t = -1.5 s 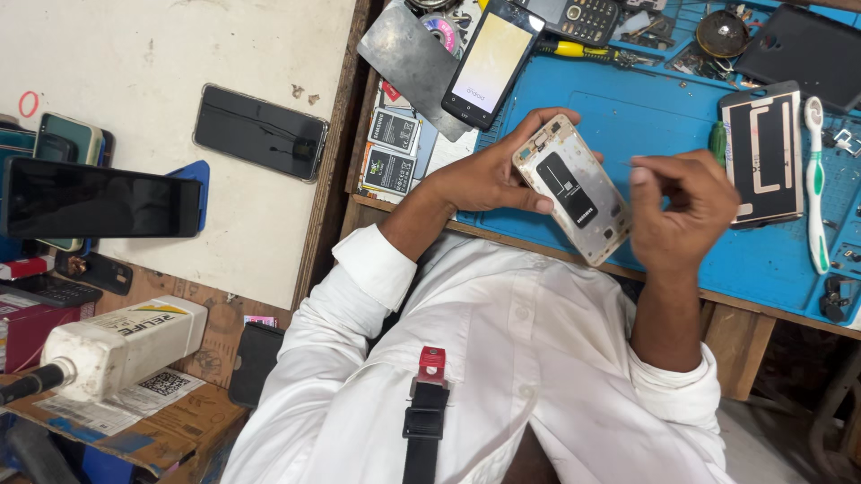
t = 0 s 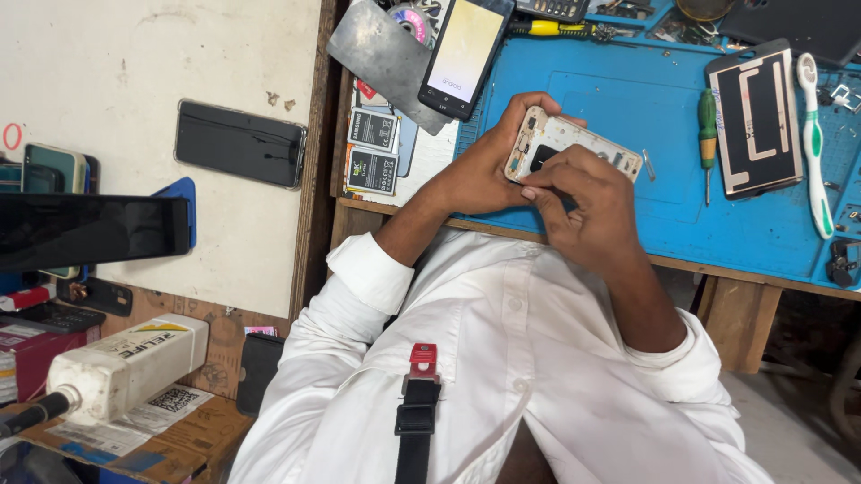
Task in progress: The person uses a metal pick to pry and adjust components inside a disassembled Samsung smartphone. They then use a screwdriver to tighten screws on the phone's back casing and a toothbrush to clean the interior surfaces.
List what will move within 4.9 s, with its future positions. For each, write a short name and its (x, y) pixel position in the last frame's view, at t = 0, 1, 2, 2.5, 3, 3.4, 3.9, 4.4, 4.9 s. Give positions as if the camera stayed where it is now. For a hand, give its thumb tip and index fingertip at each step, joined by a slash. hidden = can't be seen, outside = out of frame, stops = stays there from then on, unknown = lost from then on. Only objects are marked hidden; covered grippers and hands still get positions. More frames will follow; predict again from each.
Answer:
disassembled gold Samsung phone body: (573, 163) (576, 170) (573, 184) stops
small thin metal pick: (526, 186) (525, 190) (545, 164) (556, 151) (564, 139) (553, 152) (564, 136) stops
left hand: (551, 196)/(560, 106) (552, 205)/(568, 113) (547, 220)/(575, 120) stops
right hand: (530, 188)/(530, 180) (528, 196)/(529, 189) (585, 151)/(579, 136) (566, 160)/(566, 147) (564, 145)/(573, 141) (559, 156)/(568, 150) (566, 144)/(574, 141) stops

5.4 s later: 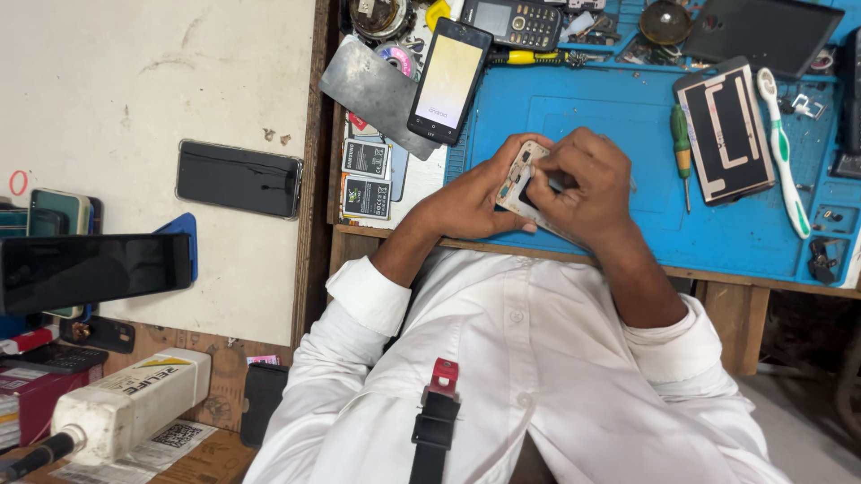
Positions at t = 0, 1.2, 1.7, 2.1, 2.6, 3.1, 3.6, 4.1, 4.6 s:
right hand: (537, 170)/(544, 167) (542, 163)/(551, 159) (541, 160)/(551, 156) (539, 175)/(547, 172) (539, 169)/(547, 164) (543, 161)/(546, 154) (550, 154)/(553, 142) (542, 174)/(542, 165) (539, 167)/(542, 158)

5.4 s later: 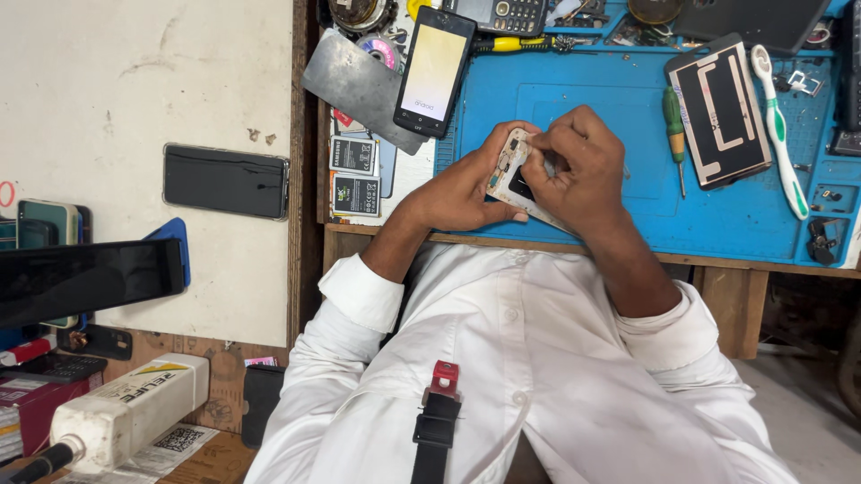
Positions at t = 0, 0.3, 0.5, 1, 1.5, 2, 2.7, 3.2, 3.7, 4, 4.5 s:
disassembled gold Samsung phone body: (546, 187) (547, 187) (546, 186) (546, 187) (547, 187) (553, 180) (553, 196) (529, 144) (466, 166) (491, 184) (493, 185)
small thin metal pick: (529, 144) (529, 139) (523, 153) (521, 152) (522, 152) hidden hidden hidden hidden hidden (540, 174)
left hand: (527, 218)/(540, 128) (528, 216)/(538, 124) (526, 221)/(541, 132) (525, 220)/(538, 130) (527, 221)/(538, 131) (530, 218)/(535, 126) (509, 151)/(578, 159) (520, 208)/(511, 91) (501, 207)/(464, 122) (527, 218)/(494, 156) (534, 211)/(493, 144)
right hand: (532, 149)/(535, 141) (534, 147)/(538, 137) (530, 158)/(531, 148) (528, 155)/(530, 148) (532, 157)/(533, 148) (591, 140)/(588, 134) (631, 145)/(638, 145) (642, 137)/(648, 141) (590, 167)/(588, 167) (580, 181)/(580, 175) (548, 178)/(548, 169)

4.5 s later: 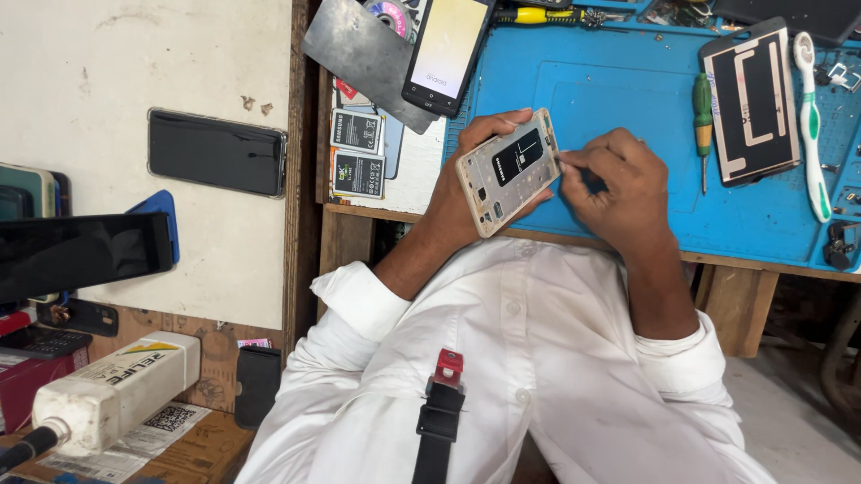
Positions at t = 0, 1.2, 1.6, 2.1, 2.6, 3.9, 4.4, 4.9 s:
small thin metal pick: (557, 159) (558, 172) (559, 168) (558, 159) (563, 169) (564, 163) (613, 154) (617, 149)
left hand: (549, 200)/(512, 125) (550, 201)/(525, 134) (551, 199)/(525, 134) (550, 200)/(528, 134) (555, 202)/(533, 142) (553, 205)/(533, 144) (547, 208)/(519, 154) (540, 213)/(502, 150)
right hand: (566, 164)/(566, 154) (564, 173)/(570, 170) (564, 169)/(570, 167) (565, 168)/(569, 165) (568, 173)/(574, 170) (570, 174)/(570, 167) (617, 158)/(620, 152) (624, 153)/(624, 146)

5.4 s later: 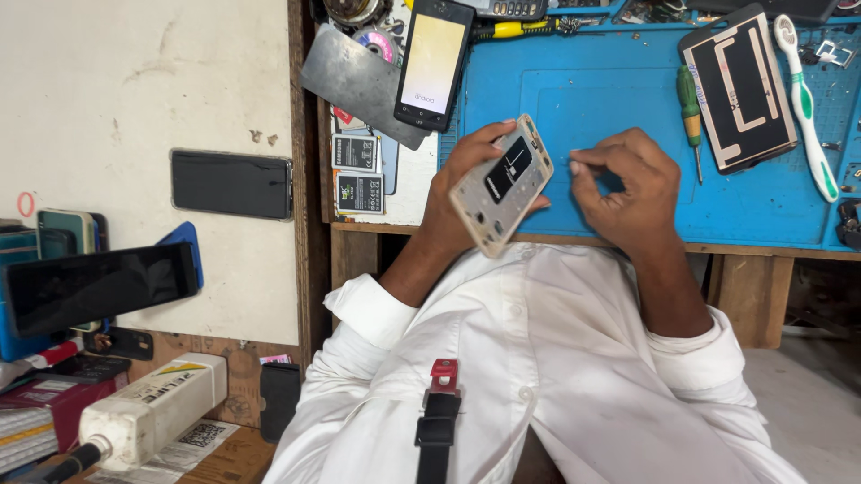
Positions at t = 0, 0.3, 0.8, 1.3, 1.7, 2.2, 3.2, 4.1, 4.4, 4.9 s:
disassembled gold Samsung phone body: (502, 184) (520, 198) (523, 202) (524, 202) (525, 201) (522, 198) (510, 188) (496, 166) stops
small thin metal pick: (570, 157) (551, 166) (547, 162) (549, 165) (550, 165) (551, 164) (551, 165) (548, 156) stops
left hand: (543, 208)/(499, 150) (548, 206)/(525, 167) (539, 199)/(530, 174) (537, 197)/(529, 175) (535, 198)/(531, 172) (531, 193)/(528, 170) (542, 203)/(514, 156) (533, 197)/(512, 128) stops
right hand: (578, 161)/(579, 154) (558, 168)/(558, 160) (553, 165)/(560, 165) (556, 170)/(562, 171) (554, 169)/(560, 167) (556, 170)/(562, 170) (556, 168)/(564, 167) (555, 159)/(557, 154) (553, 166)/(554, 163) (552, 162)/(554, 156)

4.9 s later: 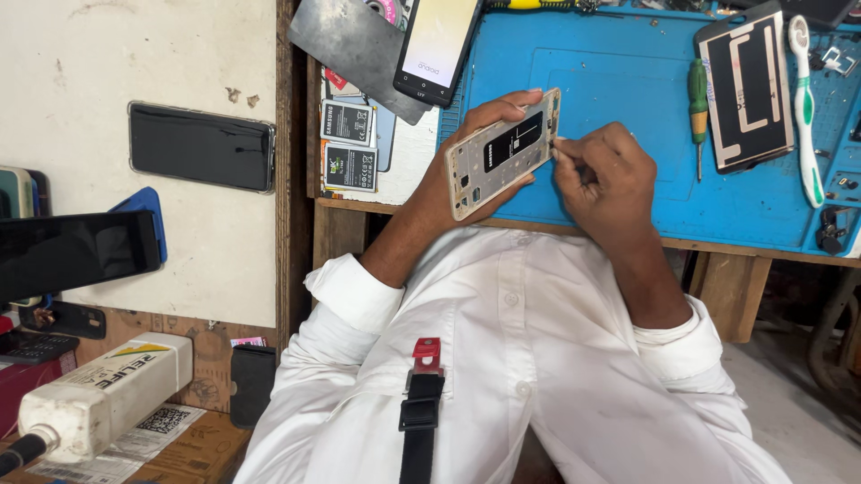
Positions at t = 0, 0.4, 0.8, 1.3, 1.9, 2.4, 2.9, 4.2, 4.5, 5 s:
disassembled gold Samsung phone body: (503, 153) (503, 156) (505, 156) (499, 152) (499, 154) (502, 160) (482, 162) (500, 156) (519, 144) (531, 145)
left hand: (535, 182)/(525, 115) (533, 179)/(522, 112) (534, 180)/(522, 115) (533, 184)/(518, 109) (533, 184)/(517, 112) (535, 188)/(524, 121) (535, 196)/(486, 129) (538, 215)/(512, 88) (541, 218)/(519, 80) (553, 219)/(547, 84)
right hand: (558, 150)/(562, 143) (558, 156)/(560, 149) (558, 149)/(560, 143) (557, 150)/(560, 145) (555, 155)/(558, 150) (562, 175)/(566, 169) (619, 164)/(624, 158) (586, 166)/(584, 161) (611, 178)/(607, 171) (599, 169)/(607, 163)

